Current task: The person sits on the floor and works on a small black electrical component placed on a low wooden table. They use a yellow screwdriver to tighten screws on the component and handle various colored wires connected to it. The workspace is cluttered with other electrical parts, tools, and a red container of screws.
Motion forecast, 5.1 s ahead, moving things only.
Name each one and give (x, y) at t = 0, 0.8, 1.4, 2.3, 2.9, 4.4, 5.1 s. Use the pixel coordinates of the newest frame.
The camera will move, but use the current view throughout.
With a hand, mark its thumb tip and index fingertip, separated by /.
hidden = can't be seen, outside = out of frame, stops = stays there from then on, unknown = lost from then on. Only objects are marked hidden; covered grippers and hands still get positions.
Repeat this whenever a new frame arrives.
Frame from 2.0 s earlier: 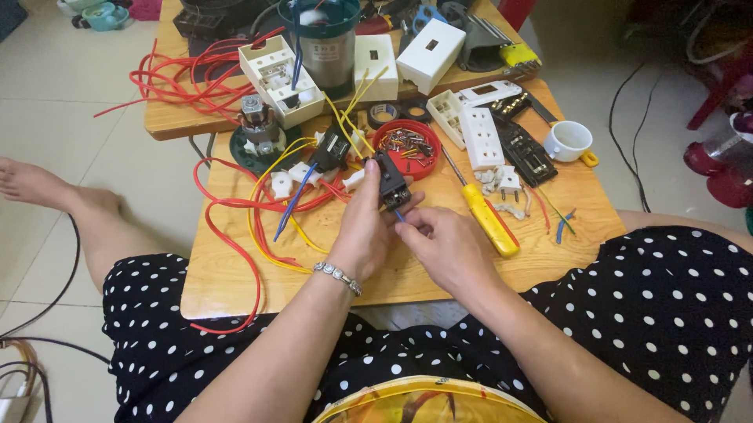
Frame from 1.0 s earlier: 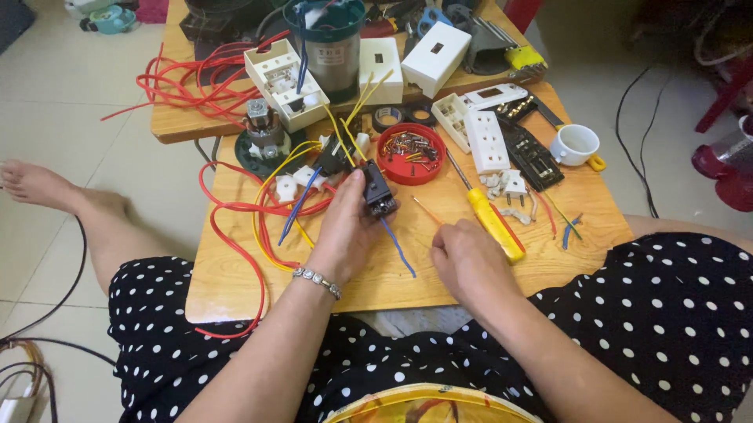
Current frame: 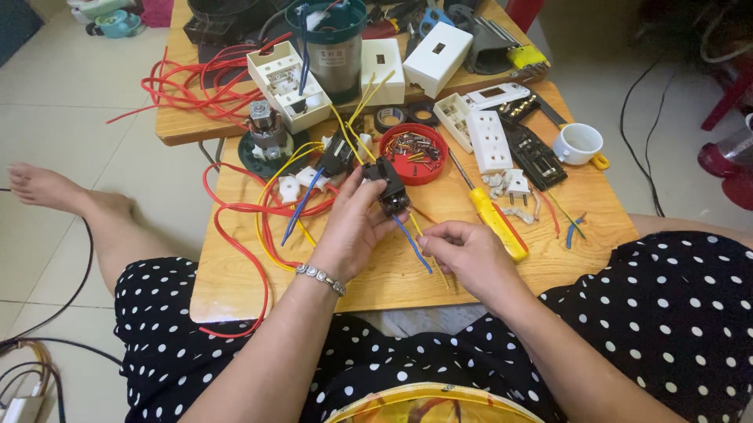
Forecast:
black circuit breaker with yellow leads: (388, 187) (398, 189) (397, 184) (408, 180) (428, 198) (416, 203) (420, 199)
small orange tester screwdriver: (426, 216) (426, 216) (426, 216) (439, 225) (507, 220) (444, 197) (440, 218)
short yellow wire: (429, 249) (431, 250) (409, 248) (382, 227) hidden hidden hidden
short blue wire: (414, 244) (417, 251) (404, 246) (370, 235) hidden (383, 210) (388, 205)
left hand: (384, 180)/(366, 163) (398, 183)/(375, 166) (401, 182)/(388, 168) (413, 187)/(401, 163) (424, 215)/(430, 180) (386, 216)/(392, 187) (393, 212)/(394, 201)
right hand: (426, 245)/(422, 240) (425, 241)/(420, 239) (408, 239)/(406, 238) (442, 240)/(447, 230) (500, 232)/(500, 228) (432, 216)/(432, 187) (445, 237)/(437, 213)

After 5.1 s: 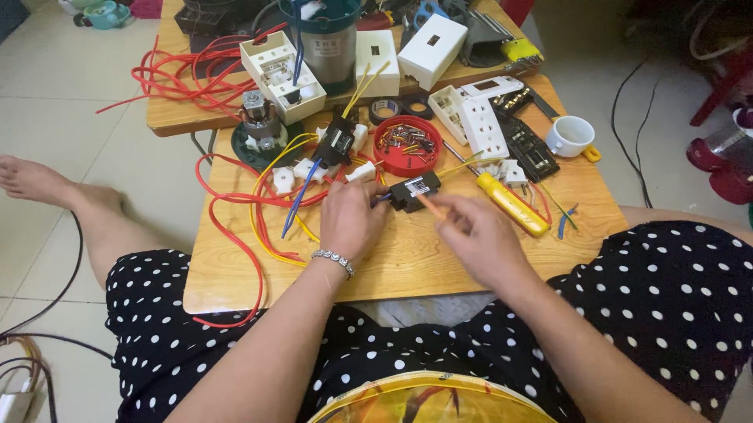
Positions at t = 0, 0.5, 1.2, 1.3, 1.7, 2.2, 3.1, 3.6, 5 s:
small orange tester screwdriver: (434, 208) (420, 231) (416, 225) (416, 225) (446, 211) (443, 181) (445, 185) (451, 194) (419, 225)
right hand: (440, 228)/(431, 204) (428, 250)/(424, 234) (429, 236)/(422, 231) (429, 234)/(421, 229) (436, 229)/(445, 216) (434, 196)/(440, 198) (434, 195)/(437, 198) (439, 206)/(453, 194) (432, 235)/(431, 240)

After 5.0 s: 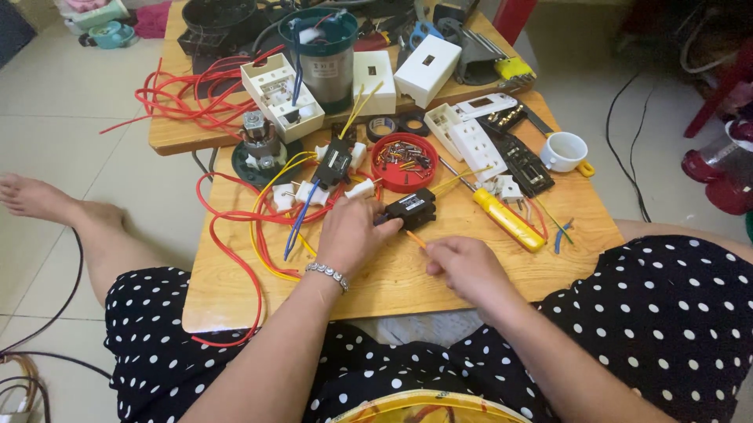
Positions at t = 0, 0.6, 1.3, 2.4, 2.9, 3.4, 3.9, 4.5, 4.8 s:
right hand: (431, 251)/(429, 256) (429, 249)/(425, 249) (425, 255)/(429, 250) (426, 250)/(422, 252) (421, 265)/(417, 242) (427, 246)/(419, 241) (427, 244)/(420, 242) (428, 244)/(421, 245) (420, 248)/(418, 250)

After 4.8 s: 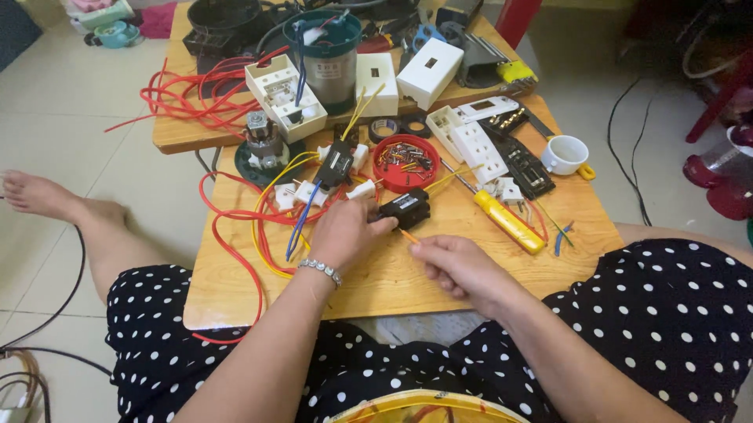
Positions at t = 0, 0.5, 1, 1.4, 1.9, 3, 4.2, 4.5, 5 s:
black circuit breaker with yellow leads: (405, 209) (399, 199) (412, 193) (433, 216) (449, 212) (407, 207) (378, 188) stops
large yellow screwdriver: (497, 211) (497, 211) (497, 211) (497, 211) (497, 211) (486, 194) (490, 275) (490, 278) (484, 288)
small orange tester screwdriver: (412, 239) (467, 239) (451, 195) hidden hidden (460, 211) stops
short blue wire: hidden hidden hidden (401, 226) (405, 229) (377, 219) (351, 206) stops
left hand: (391, 226)/(377, 223) (385, 216)/(375, 212) (395, 209)/(390, 211) (416, 233)/(409, 225) (415, 239)/(414, 232) (385, 231)/(390, 214) (363, 215)/(365, 201) stops
right hand: (418, 247)/(417, 249) (463, 254)/(460, 236) (445, 204)/(449, 190) (448, 198)/(453, 207) (454, 201)/(460, 204) (474, 198)/(487, 189) (490, 278)/(482, 266) (489, 281)/(485, 269) (484, 319)/(478, 263)

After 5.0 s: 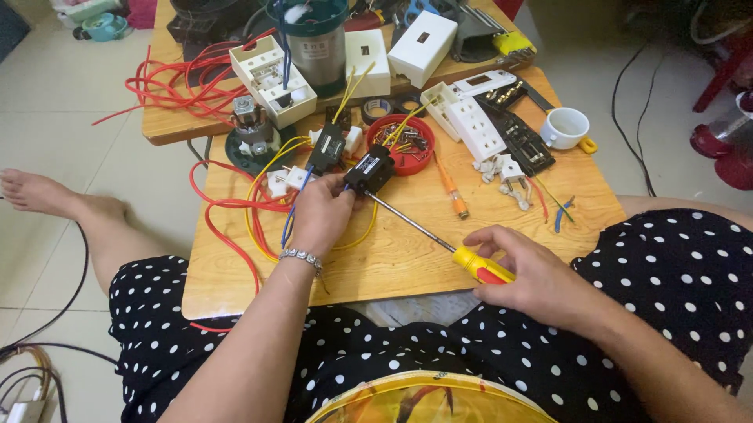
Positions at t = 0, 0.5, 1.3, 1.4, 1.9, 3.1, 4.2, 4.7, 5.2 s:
black circuit breaker with yellow leads: (369, 172) (371, 170) (382, 176) (392, 175) (400, 170) (397, 175) (399, 169) (379, 148) (428, 186)
large yellow screwdriver: (478, 266) (482, 259) (493, 271) (501, 274) (503, 274) (500, 285) (506, 286) (500, 195) (475, 192)
short yellow wire: hidden hidden hidden hidden hidden hidden hidden (370, 222) (426, 258)
short blue wire: (344, 188) (346, 186) hidden hidden hidden hidden hidden (361, 225) (415, 258)
left hand: (353, 196)/(355, 182) (347, 194)/(353, 180) (378, 201)/(364, 177) (384, 200)/(372, 176) (393, 192)/(383, 178) (386, 196)/(380, 185) (387, 190)/(380, 176) (374, 168)/(377, 171) (434, 211)/(430, 209)
right hand: (478, 297)/(472, 241) (477, 274)/(468, 254) (491, 286)/(477, 259) (499, 289)/(486, 262) (504, 281)/(493, 264) (495, 296)/(485, 272) (509, 271)/(484, 283) (495, 208)/(506, 184) (475, 168)/(476, 163)

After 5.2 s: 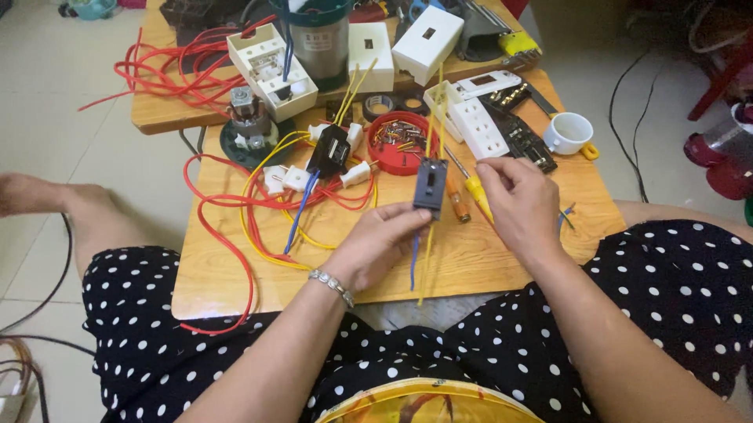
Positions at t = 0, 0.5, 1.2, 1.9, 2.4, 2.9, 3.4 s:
black circuit breaker with yellow leads: (431, 187) (468, 213) (464, 215) (473, 219) (412, 167) (408, 164) (345, 129)
short yellow wire: (426, 261) (448, 289) (449, 288) (451, 290) (432, 245) (423, 240) hidden
short blue wire: (414, 261) (432, 283) (435, 285) (438, 284) (416, 246) (414, 242) hidden
left hand: (436, 213)/(431, 211) (456, 246)/(451, 238) (460, 243)/(458, 237) (464, 250)/(457, 237) (417, 194)/(413, 187) (414, 194)/(409, 185) (329, 165)/(322, 135)
right hand: (480, 171)/(481, 166) (481, 169)/(483, 169) (487, 164)/(492, 161) (484, 162)/(486, 162) (425, 222)/(435, 202) (412, 238)/(412, 244) (412, 229)/(403, 238)

